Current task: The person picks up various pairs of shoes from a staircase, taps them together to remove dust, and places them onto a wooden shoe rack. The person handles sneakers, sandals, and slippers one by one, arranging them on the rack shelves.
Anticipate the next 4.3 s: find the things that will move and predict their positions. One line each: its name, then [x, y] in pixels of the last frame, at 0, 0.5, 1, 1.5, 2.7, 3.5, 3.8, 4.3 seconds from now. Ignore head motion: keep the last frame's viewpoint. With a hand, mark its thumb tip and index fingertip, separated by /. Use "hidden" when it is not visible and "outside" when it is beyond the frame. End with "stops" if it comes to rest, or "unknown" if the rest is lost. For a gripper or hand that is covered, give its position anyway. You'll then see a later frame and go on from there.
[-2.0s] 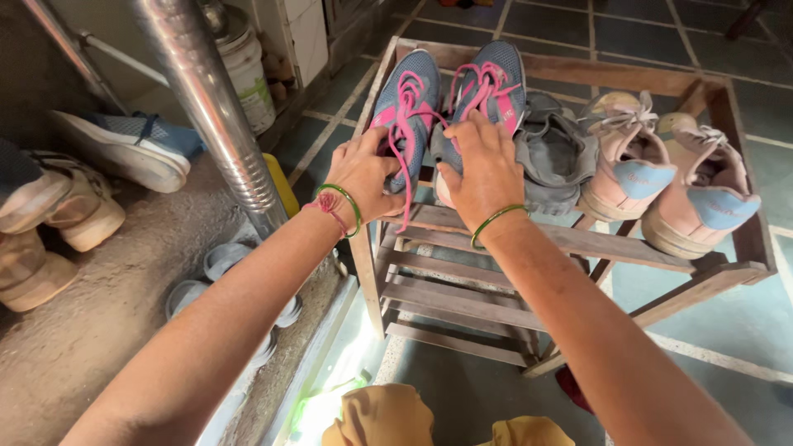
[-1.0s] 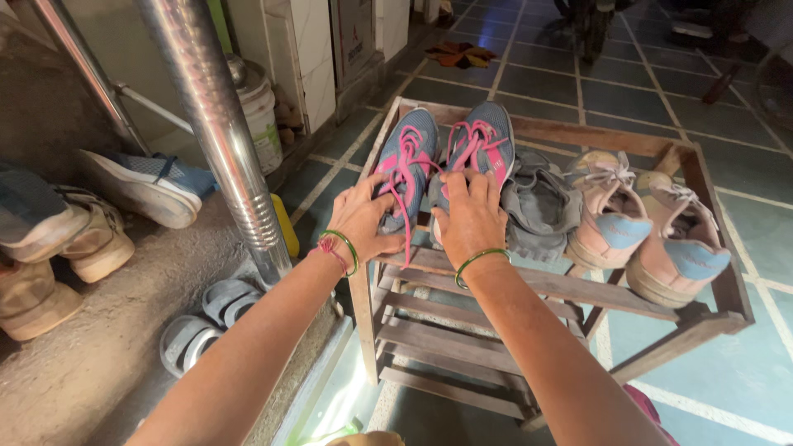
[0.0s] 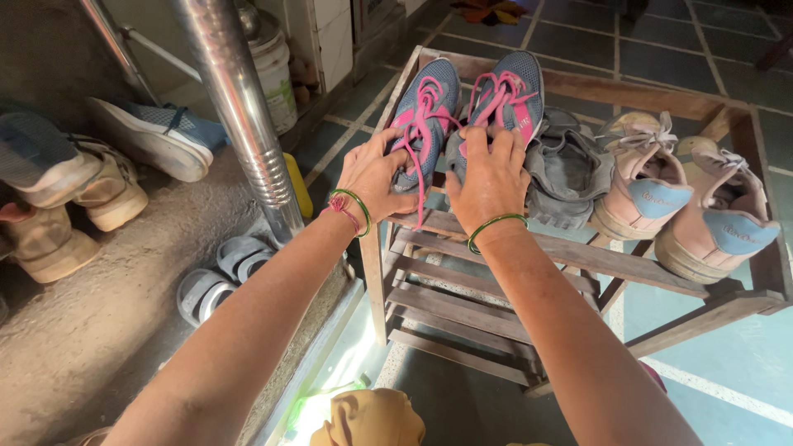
gray sneaker with pink laces: [504, 109] [503, 111] [500, 116] [499, 116] [503, 129] [497, 127] [488, 125] [516, 138]
left hand: [414, 207]/[409, 171] [413, 208]/[407, 162] [415, 208]/[396, 148] [436, 206]/[417, 116] [483, 188]/[467, 142] [462, 227]/[438, 133] [440, 247]/[417, 159] [422, 246]/[404, 167]
right hand: [449, 179]/[465, 134] [446, 180]/[461, 136] [449, 185]/[465, 137] [459, 180]/[488, 120] [503, 226]/[521, 169] [485, 195]/[523, 134] [461, 199]/[504, 129] [441, 199]/[505, 133]

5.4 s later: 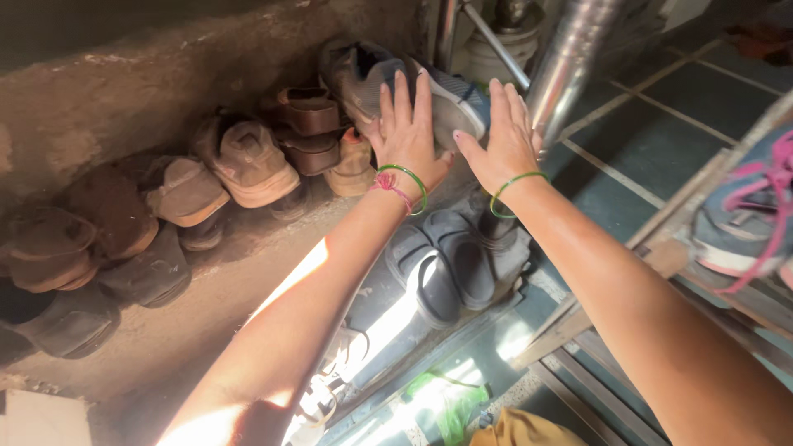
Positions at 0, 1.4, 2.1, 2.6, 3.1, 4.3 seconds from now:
blue sneaker with white sole: [362, 81] [372, 82] [379, 81] [379, 82] [375, 78] [358, 281]
blue sneaker with white sole: [454, 105] [448, 106] [458, 109] [450, 111] [447, 102] [450, 301]
left hand: [450, 159]/[418, 73] [403, 126]/[383, 93] [399, 143]/[384, 108] [397, 147]/[383, 117] [393, 144]/[379, 115] [363, 399]/[378, 385]
right hand: [457, 138]/[498, 80] [460, 138]/[480, 101] [468, 130]/[504, 119] [466, 127]/[488, 125] [458, 141]/[472, 114] [454, 402]/[475, 380]

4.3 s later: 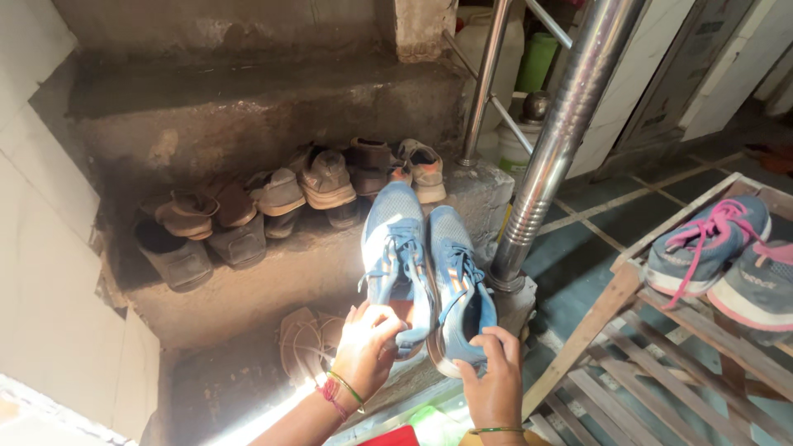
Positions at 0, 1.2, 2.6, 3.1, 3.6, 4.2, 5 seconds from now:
blue sneaker with white sole: [396, 260] [360, 300] [347, 351] [356, 354] [393, 320] [422, 303] [394, 297]
blue sneaker with white sole: [458, 285] [407, 331] [391, 356] [401, 377] [441, 352] [473, 338] [492, 325]
left hand: [391, 346]/[403, 333] [376, 335]/[374, 337] [341, 380]/[340, 380] [342, 367]/[347, 373] [377, 345]/[386, 343] [394, 323]/[420, 330] [375, 298]/[392, 299]
right hand: [457, 366]/[473, 345] [399, 366]/[407, 345] [413, 360]/[406, 377] [433, 376]/[416, 383] [471, 368]/[450, 362] [510, 356]/[476, 340] [514, 324]/[498, 318]

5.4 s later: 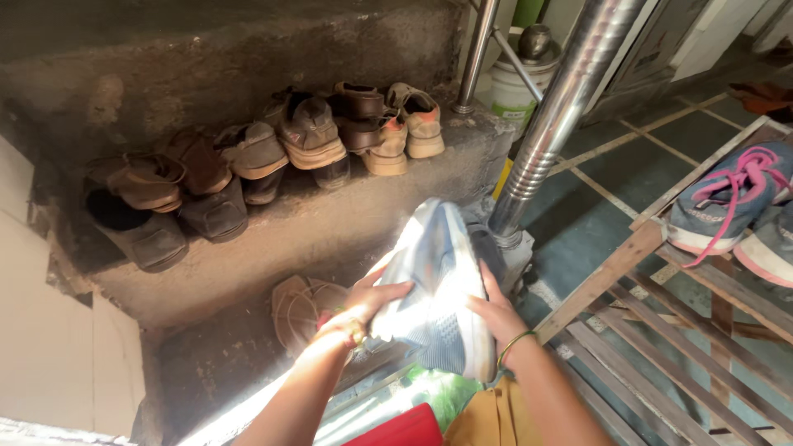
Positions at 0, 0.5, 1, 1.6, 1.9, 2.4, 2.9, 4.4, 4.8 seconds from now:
blue sneaker with white sole: [403, 279] [402, 273] [299, 280] [348, 278] [359, 280] [352, 295] [321, 277] [331, 270] [361, 276]
blue sneaker with white sole: [449, 291] [471, 284] [458, 279] [404, 270] [414, 276] [447, 286] [484, 277] [489, 262] [524, 258]
left hand: [408, 284]/[405, 265] [394, 284]/[391, 263] [307, 343]/[318, 305] [367, 330]/[348, 275] [366, 314]/[330, 295] [329, 285]/[348, 290] [305, 275]/[329, 272] [322, 257]/[348, 261] [349, 260]/[371, 267]
right hand: [476, 288]/[479, 267] [477, 287]/[487, 253] [450, 270]/[458, 257] [389, 285]/[417, 262] [413, 287]/[448, 250] [472, 273]/[457, 259] [484, 254]/[462, 256] [492, 232]/[463, 246] [510, 240]/[487, 253]

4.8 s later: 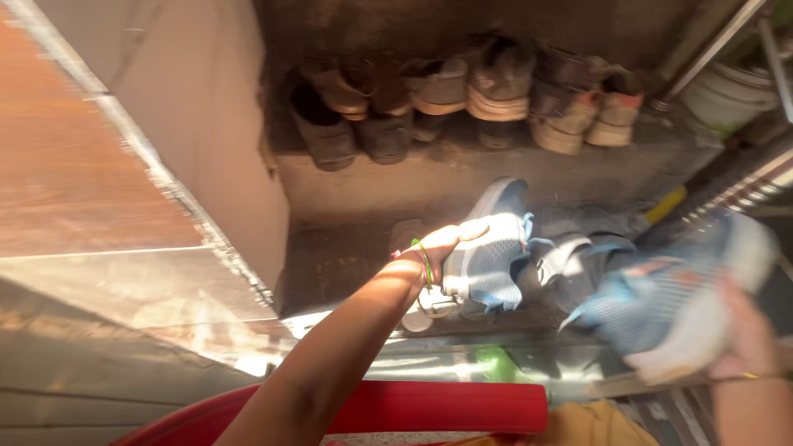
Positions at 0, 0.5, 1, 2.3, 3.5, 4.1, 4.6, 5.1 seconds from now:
blue sneaker with white sole: [489, 248] [501, 258] [507, 261] [475, 237] [510, 245] [497, 274] stops
blue sneaker with white sole: [679, 297] [592, 293] [587, 313] [620, 288] [590, 274] [562, 285] [565, 279] [565, 256]
left hand: [485, 229]/[500, 243] [494, 240]/[501, 253] [487, 245]/[508, 255] [465, 224]/[483, 230] [475, 241]/[495, 254] [508, 269]/[499, 238] [490, 262]/[492, 255] [493, 268]/[495, 268]
right hand: [671, 273]/[631, 276] [617, 273]/[585, 274] [632, 296]/[592, 288] [662, 297]/[628, 280] [629, 300]/[596, 283] [565, 294]/[580, 260] [554, 295]/[586, 252] [568, 296]/[599, 260]

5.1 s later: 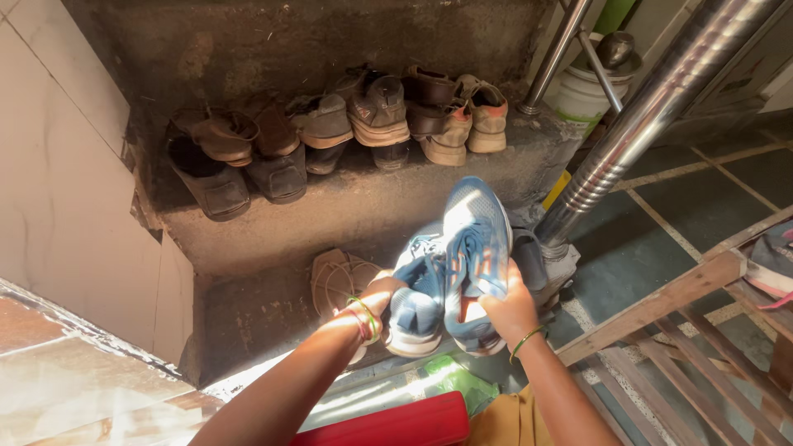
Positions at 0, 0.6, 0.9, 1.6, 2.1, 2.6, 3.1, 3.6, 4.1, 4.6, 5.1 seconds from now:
blue sneaker with white sole: [418, 291] [406, 258] [385, 250] [348, 259] [398, 275] [377, 297] [390, 263] [384, 262] [406, 289] [393, 287] [391, 285]
blue sneaker with white sole: [476, 260] [509, 267] [536, 268] [516, 273] [454, 281] [469, 290] [456, 277] [481, 281] [462, 290] [508, 295] [486, 286]
left hand: [412, 286]/[416, 286] [398, 274]/[401, 255] [386, 280]/[371, 250] [348, 275]/[342, 253] [393, 292]/[400, 258] [367, 281]/[367, 247] [408, 299]/[421, 270] [376, 272]/[387, 253] [384, 269]/[388, 251] [372, 273]/[380, 252] [379, 264]/[377, 265]
right hand: [485, 297]/[505, 257] [509, 294]/[523, 255] [519, 293]/[535, 258] [506, 286]/[522, 255] [458, 303]/[465, 261] [496, 298]/[500, 262] [465, 298]/[475, 269] [511, 295]/[502, 268] [486, 312]/[481, 276] [531, 289]/[534, 262] [494, 301]/[502, 272]

